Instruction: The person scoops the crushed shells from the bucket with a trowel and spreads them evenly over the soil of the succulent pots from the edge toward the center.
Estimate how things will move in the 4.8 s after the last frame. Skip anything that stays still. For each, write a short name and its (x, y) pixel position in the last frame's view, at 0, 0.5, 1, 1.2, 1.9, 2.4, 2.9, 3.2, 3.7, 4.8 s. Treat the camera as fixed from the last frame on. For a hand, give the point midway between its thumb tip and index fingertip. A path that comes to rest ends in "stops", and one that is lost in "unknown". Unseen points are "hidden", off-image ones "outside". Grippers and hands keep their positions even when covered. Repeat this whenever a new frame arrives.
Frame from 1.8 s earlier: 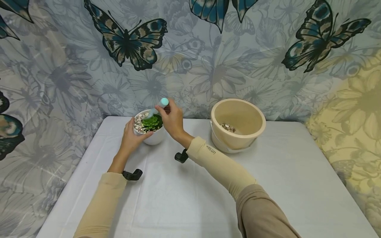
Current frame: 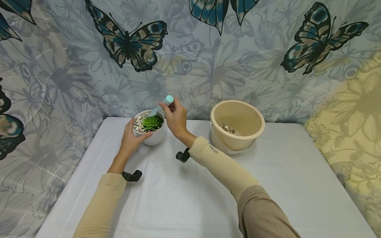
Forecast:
light blue trowel: (159, 108) (161, 109) (163, 109) (163, 109) (165, 109) (169, 107) (174, 106) (178, 103) (188, 102) (224, 104)
left hand: (146, 124) (146, 125) (146, 125) (146, 125) (146, 125) (146, 124) (146, 124) (147, 121) (150, 118) (175, 118)
right hand: (167, 101) (170, 101) (173, 101) (174, 101) (176, 101) (181, 98) (188, 97) (192, 94) (205, 92) (245, 94)

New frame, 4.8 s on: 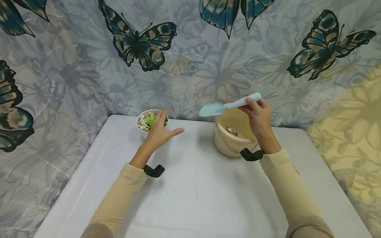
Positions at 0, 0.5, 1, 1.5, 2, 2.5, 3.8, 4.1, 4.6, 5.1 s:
light blue trowel: (230, 106) (249, 107) (255, 114) (247, 122) (244, 124) (242, 125) (243, 124) (241, 123) (242, 122) (244, 121)
left hand: (181, 119) (193, 122) (204, 124) (215, 128) (221, 128) (226, 127) (230, 124) (229, 124) unknown
right hand: (252, 97) (274, 97) (275, 103) (257, 114) (251, 115) (249, 117) (250, 115) (248, 115) (252, 112) (259, 110)

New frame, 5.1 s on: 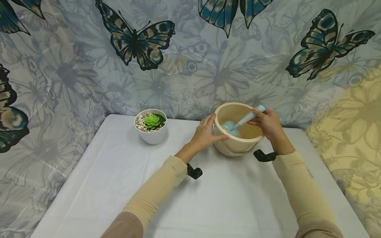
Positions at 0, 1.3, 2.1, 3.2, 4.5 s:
light blue trowel: (243, 121) (249, 118) (252, 117) (255, 115) (242, 112)
right hand: (258, 110) (273, 108) (277, 107) (281, 106) (267, 102)

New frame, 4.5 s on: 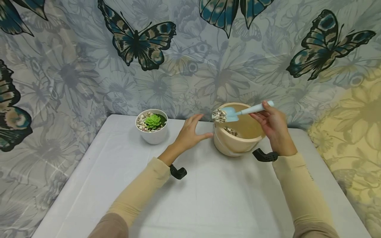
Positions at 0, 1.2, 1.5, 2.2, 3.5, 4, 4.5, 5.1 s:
light blue trowel: (242, 112) (226, 111) (222, 110) (211, 110) (191, 108) (184, 109) (179, 111) (176, 113)
left hand: (213, 124) (197, 121) (192, 120) (184, 117) (166, 112) (157, 115) (150, 119) (149, 121)
right hand: (268, 102) (251, 102) (246, 101) (234, 100) (212, 98) (203, 98) (198, 102) (194, 103)

